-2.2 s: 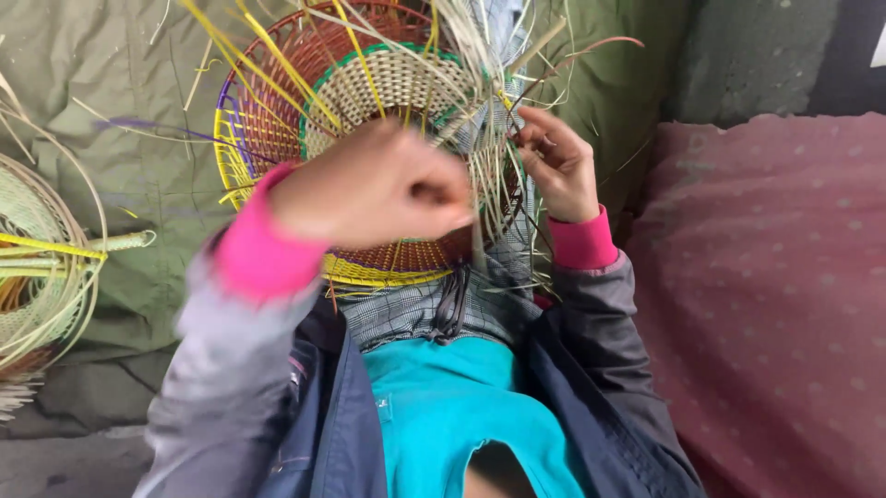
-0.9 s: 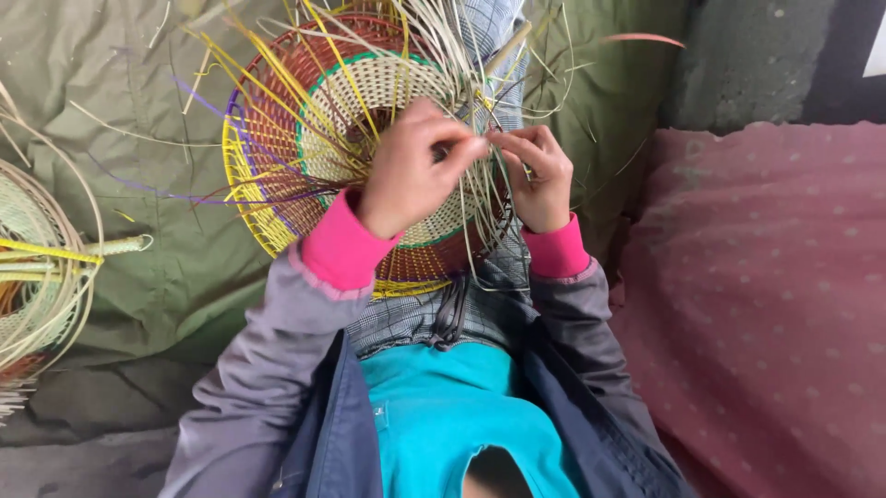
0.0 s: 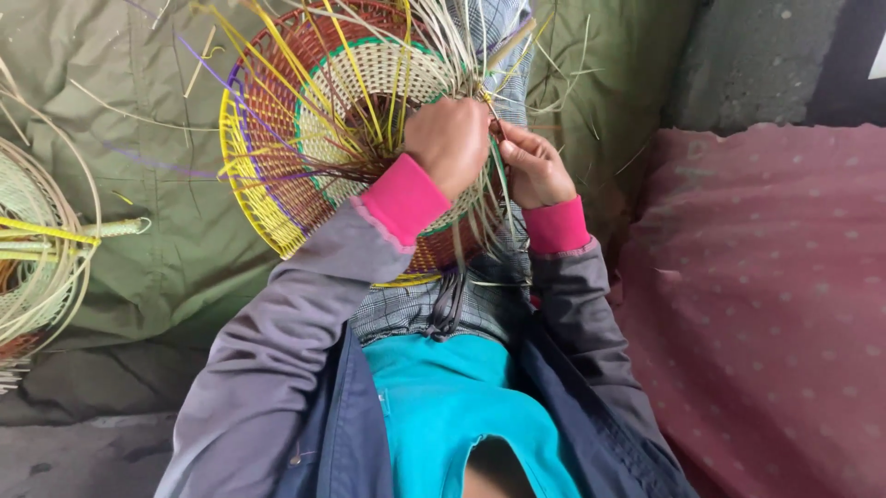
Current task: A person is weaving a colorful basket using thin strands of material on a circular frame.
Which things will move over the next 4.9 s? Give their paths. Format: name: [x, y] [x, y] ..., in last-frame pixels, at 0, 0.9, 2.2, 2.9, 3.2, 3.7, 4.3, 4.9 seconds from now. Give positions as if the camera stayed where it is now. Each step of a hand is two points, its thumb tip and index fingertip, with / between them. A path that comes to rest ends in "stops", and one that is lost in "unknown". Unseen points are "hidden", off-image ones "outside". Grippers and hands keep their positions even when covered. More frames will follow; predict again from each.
colorful round woven basket: [377, 136] [389, 132] [384, 131] [378, 131] [402, 132] [406, 143] [400, 140] [397, 135]
bunch of cream weaving strands: [482, 187] [482, 187] [482, 187] [482, 187] [450, 88] [484, 82] [488, 105] [497, 100]
left hand: [481, 117]/[482, 123] [316, 190]/[306, 186] [439, 137]/[436, 140] [431, 132]/[425, 121] [461, 150]/[475, 142] [470, 155]/[474, 153] [465, 155]/[473, 141] [466, 149]/[477, 146]
right hand: [501, 144]/[489, 119] [514, 147]/[519, 120] [492, 137]/[498, 114] [449, 149]/[463, 124] [472, 80]/[476, 63] [494, 135]/[484, 137] [489, 168]/[490, 175] [477, 172]/[482, 168]

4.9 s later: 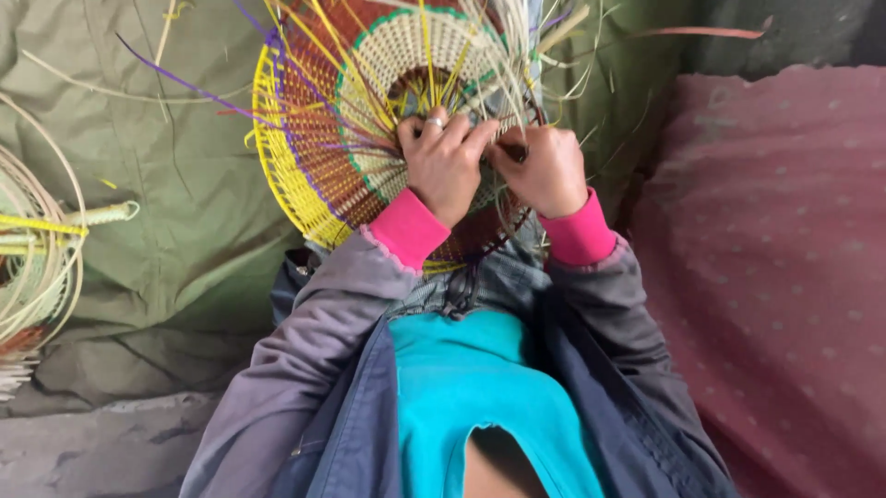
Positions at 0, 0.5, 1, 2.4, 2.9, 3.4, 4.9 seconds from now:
bunch of cream weaving strands: [518, 83] [516, 55] [522, 59] [520, 56] [523, 64] [527, 42] [525, 83]
right hand: [495, 156]/[501, 150] [525, 71]/[514, 70] [504, 115]/[505, 99] [535, 77]/[521, 74] [520, 109]/[512, 99] [516, 82]/[509, 80] [521, 137]/[526, 126]

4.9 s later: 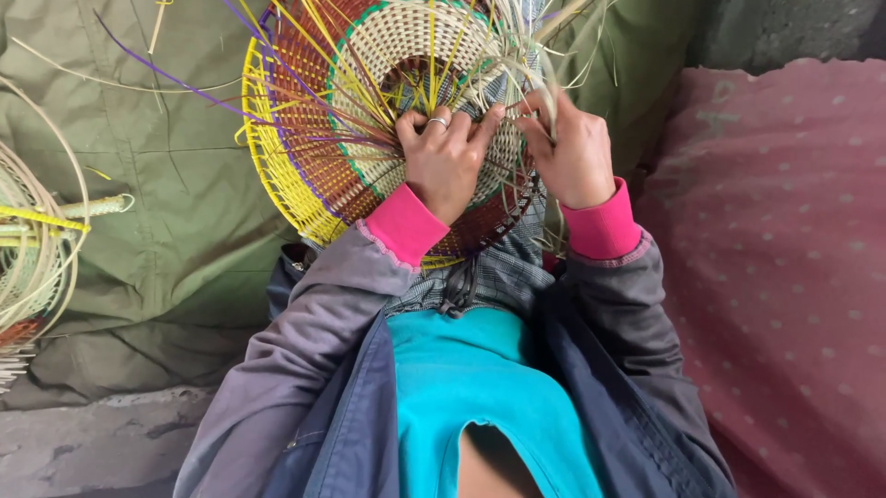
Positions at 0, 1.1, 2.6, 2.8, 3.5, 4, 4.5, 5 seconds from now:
colorful round woven basket: [399, 111] [415, 120] [423, 123] [424, 115] [438, 117] [444, 118] [443, 118] [430, 116]
bunch of cream weaving strands: [526, 72] [509, 69] [511, 121] [511, 128] [581, 28] [529, 76] [529, 58] [573, 145]
left hand: [477, 134]/[495, 104] [477, 149]/[503, 114] [477, 155]/[503, 128] [474, 151]/[513, 125] [474, 149]/[523, 118] [487, 150]/[522, 119] [491, 148]/[519, 120] [492, 149]/[507, 136]
right hand: [522, 128]/[527, 116] [517, 103]/[532, 112] [500, 147]/[524, 174] [501, 179]/[509, 172] [567, 49]/[573, 37] [530, 125]/[536, 122] [534, 94]/[537, 91] [548, 199]/[567, 203]

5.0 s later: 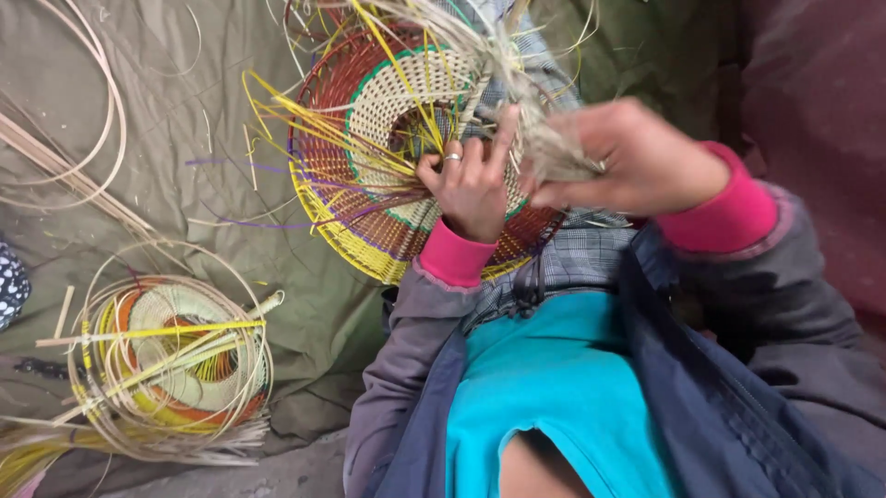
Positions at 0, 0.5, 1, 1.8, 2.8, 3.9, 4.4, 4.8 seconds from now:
bunch of cream weaving strands: [533, 125] [525, 97] [547, 123] [494, 34] [511, 57] [538, 114] [545, 131] [528, 51]
left hand: [503, 139]/[509, 120] [486, 135]/[517, 106] [493, 138]/[516, 112] [490, 150]/[509, 103] [491, 149]/[507, 107] [489, 153]/[513, 114] [485, 139]/[519, 111] [485, 154]/[515, 110]
right hand: [527, 193]/[559, 184] [517, 148]/[534, 157] [533, 130]/[530, 143] [526, 65]/[522, 54] [523, 89]/[524, 74] [554, 181]/[549, 172] [534, 166]/[551, 200] [530, 81]/[519, 84]

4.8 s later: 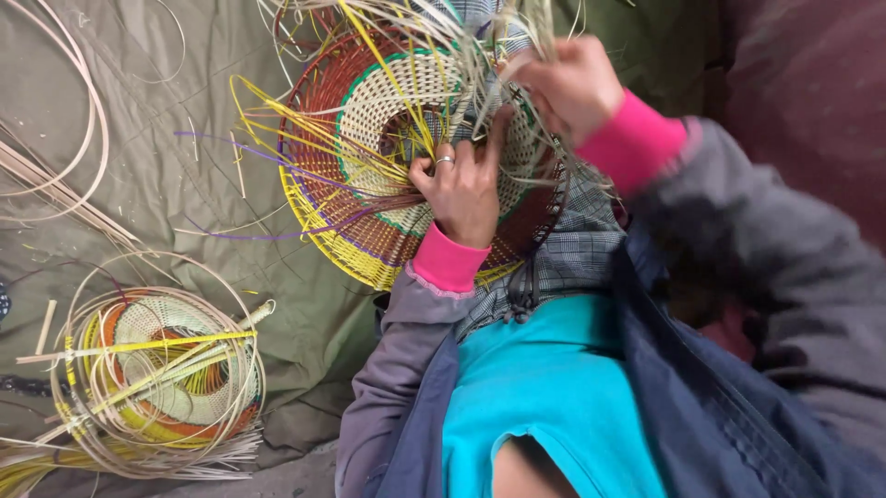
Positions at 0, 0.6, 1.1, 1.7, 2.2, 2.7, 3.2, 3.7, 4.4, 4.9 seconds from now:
colorful round woven basket: [422, 152] [417, 152] [414, 151] [413, 151] [411, 165] [410, 156] stops
bunch of cream weaving strands: [512, 44] [474, 35] [472, 34] [487, 43] [470, 59] [505, 97] [507, 83] [505, 90] [483, 14] [470, 29]
left hand: [475, 150]/[503, 105] [473, 148]/[495, 98] [474, 148]/[492, 98] [473, 147]/[491, 99] [477, 140]/[493, 117] [462, 134]/[486, 101] [456, 136]/[492, 96] [454, 140]/[498, 93] [467, 149]/[489, 95] [466, 151]/[490, 97]
right hand: [516, 74]/[505, 78] [508, 66]/[512, 62] [497, 80]/[509, 59] [509, 73]/[515, 68] [490, 92]/[512, 83] [535, 174]/[534, 159] [523, 139]/[554, 126] [521, 140]/[542, 128] [489, 57]/[476, 41] [476, 67]/[468, 44]

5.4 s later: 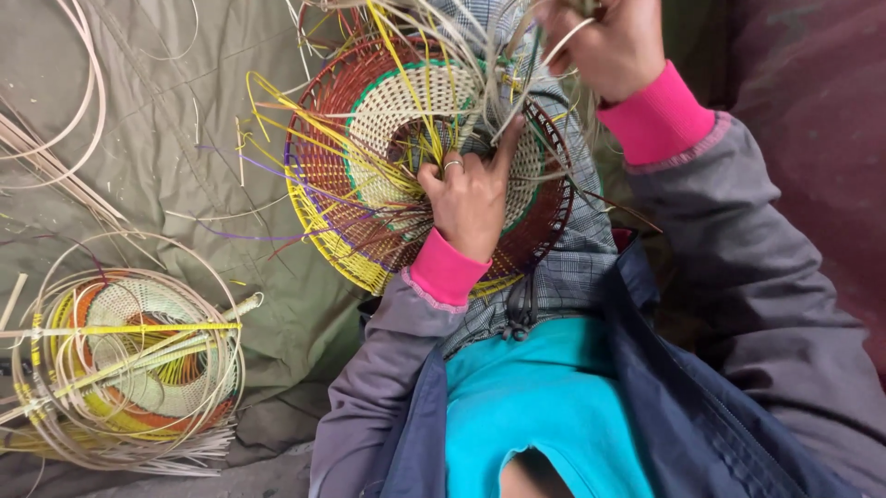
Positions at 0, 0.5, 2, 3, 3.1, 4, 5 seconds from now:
bunch of cream weaving strands: [526, 35] [517, 49] [498, 81] [516, 106] [515, 112] [507, 42] [526, 77]
left hand: [480, 163]/[513, 113] [477, 160]/[513, 110] [480, 162]/[506, 115] [477, 163]/[509, 114] [481, 161]/[506, 118] [471, 157]/[516, 110] [473, 166]/[495, 104]
right hand: [548, 23]/[544, 17] [525, 74]/[525, 65] [530, 97]/[515, 88] [534, 141]/[558, 132] [534, 151]/[558, 137] [519, 83]/[479, 44] [530, 122]/[519, 75]

